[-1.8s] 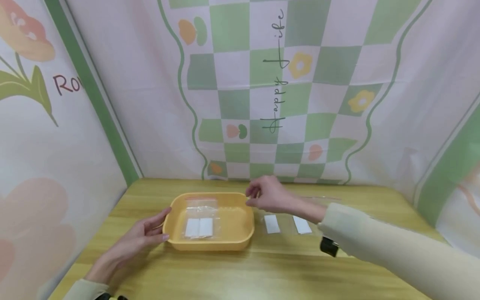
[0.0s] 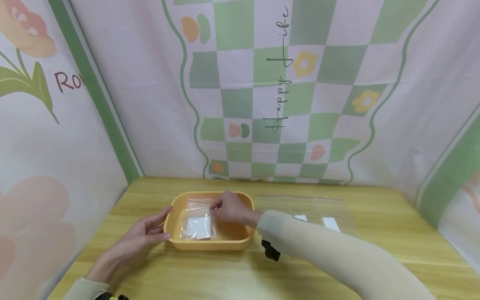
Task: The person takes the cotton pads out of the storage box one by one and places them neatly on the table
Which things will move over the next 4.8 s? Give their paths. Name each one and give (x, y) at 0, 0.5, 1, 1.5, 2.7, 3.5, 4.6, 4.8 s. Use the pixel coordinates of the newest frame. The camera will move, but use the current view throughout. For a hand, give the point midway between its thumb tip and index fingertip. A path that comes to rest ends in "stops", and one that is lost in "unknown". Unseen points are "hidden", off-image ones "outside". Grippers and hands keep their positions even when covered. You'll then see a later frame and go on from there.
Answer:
clear zip bag with white cotton pad: (200, 219) (198, 220) (197, 218) (201, 216) (264, 222) (288, 268) (284, 269) (283, 269)
right hand: (221, 213) (213, 213) (208, 217) (212, 208) (279, 209) (306, 253) (303, 257) (301, 261)

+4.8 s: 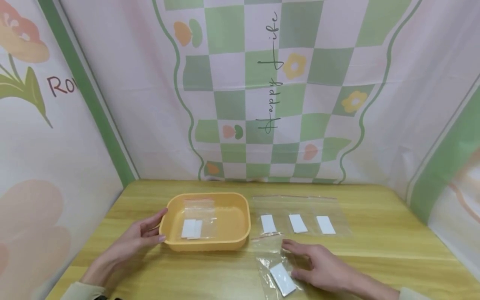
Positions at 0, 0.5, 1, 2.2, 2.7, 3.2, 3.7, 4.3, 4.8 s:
right hand: (295, 258) (299, 266) (302, 264) (220, 220) (221, 227) (222, 227) (215, 222) (212, 211) (205, 217)

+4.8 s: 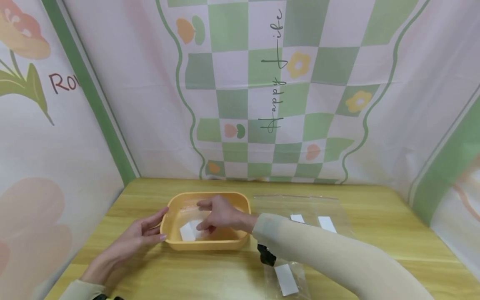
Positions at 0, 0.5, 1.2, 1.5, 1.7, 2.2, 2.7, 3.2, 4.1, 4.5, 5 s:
clear zip bag with white cotton pad: (194, 222) (195, 222) (201, 217) (212, 210) (218, 208) (238, 207) (279, 231) (309, 260) (319, 272) stops
right hand: (207, 216) (207, 217) (213, 207) (220, 200) (225, 194) (251, 193) (297, 216) (327, 245) (339, 261) (336, 264) (337, 267)

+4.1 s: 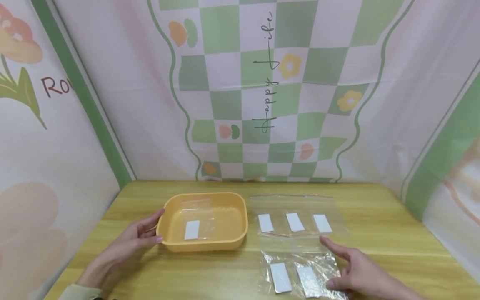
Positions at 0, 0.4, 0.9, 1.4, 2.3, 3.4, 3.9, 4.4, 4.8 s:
clear zip bag with white cotton pad: (197, 220) (197, 220) (197, 220) (197, 220) (197, 220) (197, 220) (197, 220) (193, 221) (187, 222)
right hand: (333, 258) (330, 260) (332, 263) (325, 260) (302, 272) (218, 218) (223, 228) (218, 219) (210, 212)

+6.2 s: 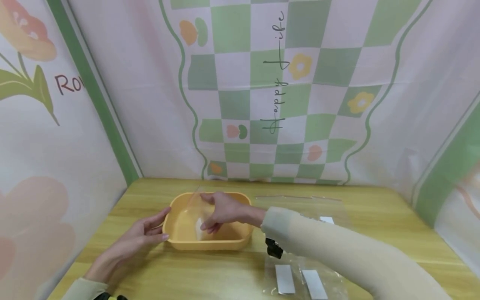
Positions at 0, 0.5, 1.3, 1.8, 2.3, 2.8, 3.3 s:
clear zip bag with white cotton pad: (200, 216) (212, 209) (238, 203) (275, 215) (309, 236) (335, 255) (351, 268)
right hand: (211, 211) (220, 201) (253, 194) (289, 207) (326, 228) (354, 244) (376, 261)

